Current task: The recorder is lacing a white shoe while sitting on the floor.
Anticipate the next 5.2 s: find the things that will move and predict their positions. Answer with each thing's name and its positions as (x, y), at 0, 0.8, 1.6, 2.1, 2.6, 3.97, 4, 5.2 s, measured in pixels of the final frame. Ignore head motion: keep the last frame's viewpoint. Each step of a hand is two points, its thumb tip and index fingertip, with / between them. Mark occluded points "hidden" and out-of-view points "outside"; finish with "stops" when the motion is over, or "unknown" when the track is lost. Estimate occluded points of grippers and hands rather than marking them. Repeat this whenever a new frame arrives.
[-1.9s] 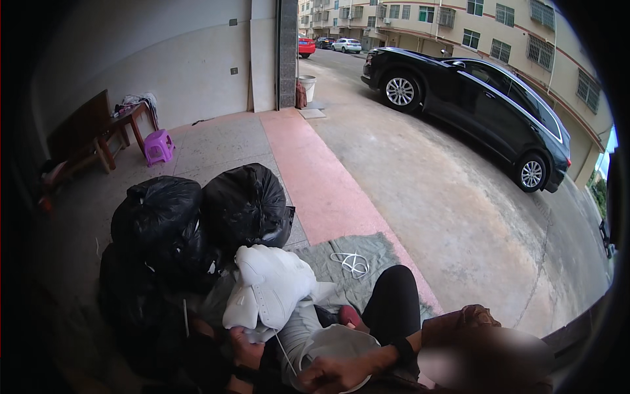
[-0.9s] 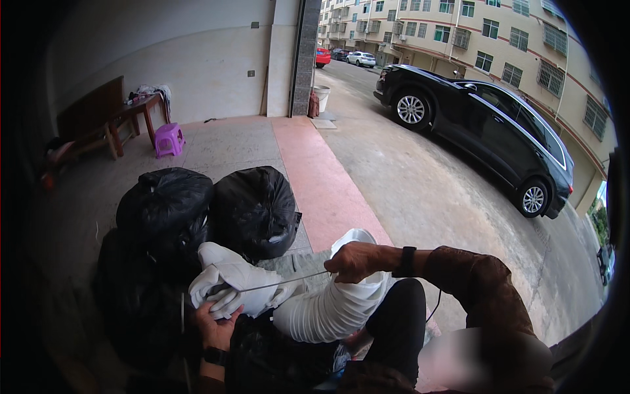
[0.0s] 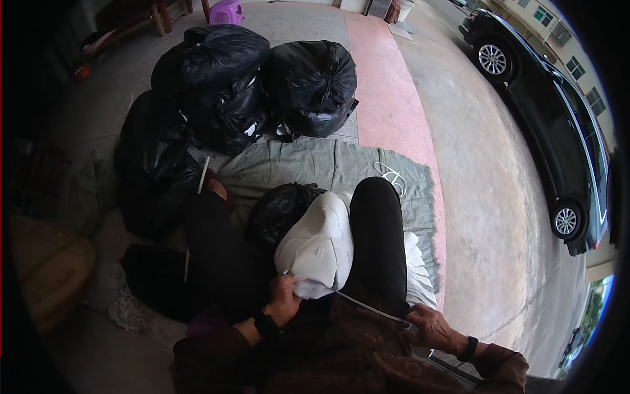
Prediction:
stack of white shoe uppers: (317, 244) (324, 237) hidden hidden (341, 243) (324, 249) stops
bundle of white shoelaces: hidden (156, 330) (156, 330) (158, 328) (155, 335) (143, 344) (140, 345) (107, 147)
purple plastic stool: hidden (242, 337) (242, 337) (242, 337) (242, 337) (231, 338) (231, 338) (210, 325)
left hand: (301, 285)/(300, 276) (149, 301)/(152, 295) (192, 338)/(177, 351) (190, 323)/(194, 329) (169, 347)/(161, 344) (151, 361)/(140, 358) (145, 362)/(134, 358) (130, 156)/(125, 124)
right hand: (405, 334)/(408, 321) (345, 280)/(348, 238) unknown

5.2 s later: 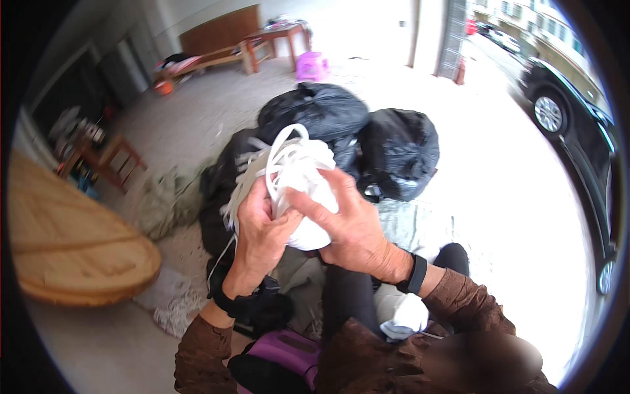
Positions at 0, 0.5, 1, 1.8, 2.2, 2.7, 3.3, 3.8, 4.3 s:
bundle of white shoelaces: (290, 185) (420, 258) (426, 246) (416, 259) (410, 261) (406, 258) (409, 258) (391, 252) (394, 190)
left hand: (300, 197)/(290, 167) (366, 269)/(365, 254) (406, 269)/(408, 272) (401, 285)/(412, 288) (395, 277)/(401, 279) (381, 303)/(381, 295) (395, 315)/(392, 288) (390, 236)/(398, 243) (383, 152)/(393, 160)
right hand: (328, 236)/(289, 195) (425, 276)/(434, 269) (425, 274)/(434, 260) (401, 326)/(403, 309) (413, 324)/(414, 321) (399, 294)/(410, 266) (390, 312)/(392, 290) (412, 256)/(410, 232) (423, 268)/(432, 248)

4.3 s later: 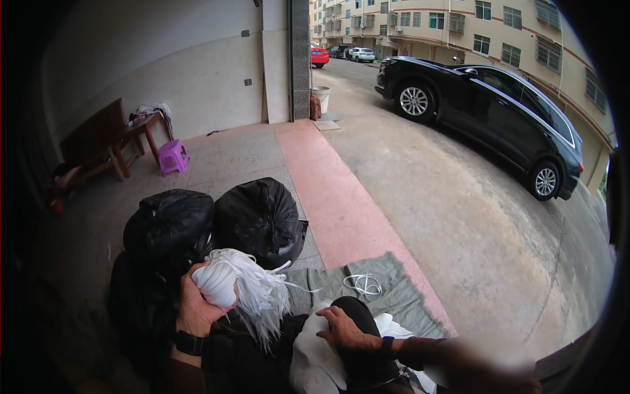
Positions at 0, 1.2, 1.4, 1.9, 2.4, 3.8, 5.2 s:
bundle of white shoelaces: (241, 288) (239, 359) (241, 361) (233, 354) (226, 300) (248, 353) (253, 353)
left hand: (207, 263)/(222, 264) (254, 392)/(234, 380) outside/(234, 384) (240, 380)/(222, 364) (208, 286)/(206, 273) (246, 382)/(230, 373) (273, 386)/(253, 377)
right hand: (319, 334)/(318, 313) (276, 385)/(270, 377) (269, 383)/(265, 376) (275, 377)/(246, 354) (305, 392)/(291, 373) outside/(251, 389) (281, 376)/(275, 369)

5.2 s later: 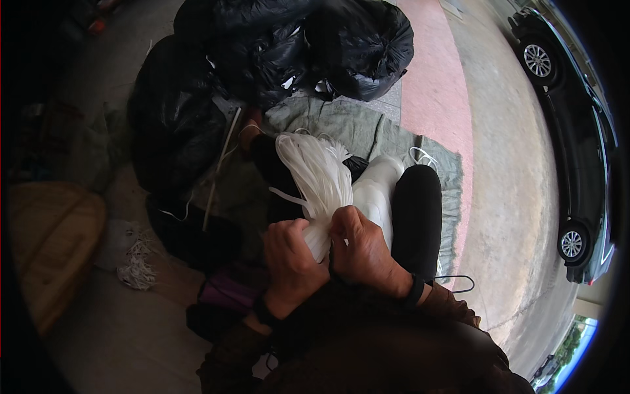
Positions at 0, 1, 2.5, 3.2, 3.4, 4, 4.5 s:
bundle of white shoelaces: (317, 187) (327, 192) (338, 209) (342, 211) (343, 212) (341, 197) (341, 184)
white shoelace: (295, 200) (317, 213) (330, 248) (348, 247) (359, 245) hidden hidden
left hand: (319, 242)/(306, 224) (321, 261)/(325, 239) (331, 275)/(334, 260) (334, 276)/(338, 261) (333, 275)/(337, 260) (336, 271)/(337, 260) (331, 266)/(329, 255)
right hand: (337, 233)/(338, 221) (326, 205)/(324, 202) (346, 252)/(354, 235) (362, 261)/(369, 250) (371, 264)/(374, 256) (337, 248)/(337, 241) (337, 228)/(330, 222)

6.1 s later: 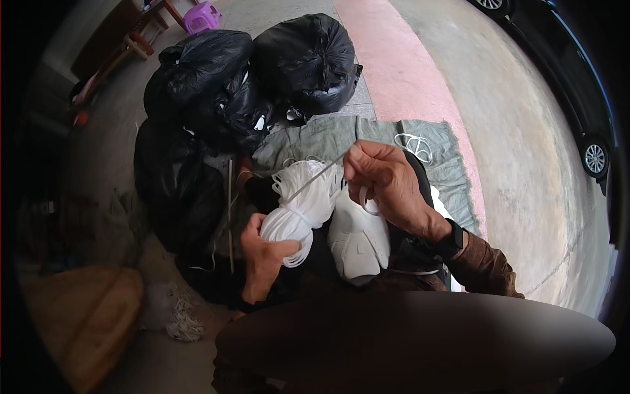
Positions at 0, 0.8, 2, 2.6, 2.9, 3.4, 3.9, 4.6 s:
stack of white shoe uppers: (358, 234) (358, 234) (358, 234) (358, 234) (358, 234) (358, 234) (354, 205) (357, 214)
bundle of white shoelaces: (298, 212) (314, 214) (292, 185) (375, 63) (418, 88) (426, 136) stops
white shoelace: (320, 175) (315, 221) (501, 148) (522, 275) (511, 267) (483, 250) (404, 165) (392, 140)
left hand: (295, 241)/(277, 224) (308, 251)/(290, 236) (273, 183)/(288, 181) (391, 5)/(389, 12) (444, 82)/(437, 77) (421, 198)/(423, 178) (360, 256)/(343, 225) (326, 223)/(328, 224)
right hand: (352, 158)/(351, 182) (327, 229)/(330, 229) (562, 148)/(555, 150) (525, 284)/(518, 292) (500, 279)/(494, 286) (469, 235)/(471, 238) (400, 162)/(396, 167) (376, 121)/(376, 118)

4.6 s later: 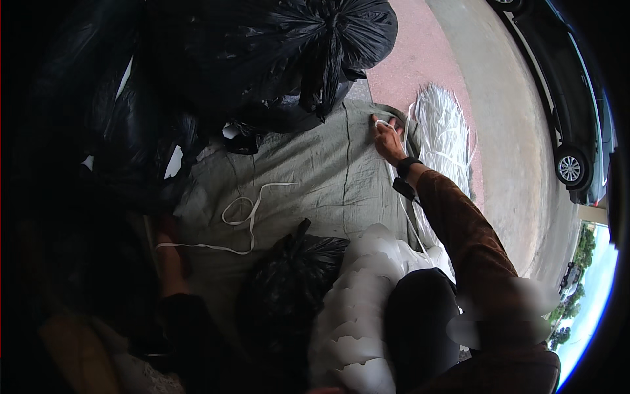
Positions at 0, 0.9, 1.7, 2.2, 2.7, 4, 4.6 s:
stack of white shoe uppers: (354, 315) (354, 315) (337, 337) (348, 332) (354, 316) (342, 323) (338, 316)
white shoelace: (402, 177) (408, 165) stops
white shoelace: hidden (413, 224) (433, 239) (430, 363) (438, 347) (409, 366) (399, 363)
left hand: outside/(335, 390) (325, 393)/(327, 380) outside/(315, 393) outside/(309, 376) outside/(334, 385) outside/(340, 392) outside/(342, 389)
right hand: (371, 129)/(370, 122) (432, 228)/(454, 225) (448, 259)/(448, 263) outside/(396, 385) (388, 379)/(412, 351) (395, 388)/(406, 374) (382, 386)/(382, 375)

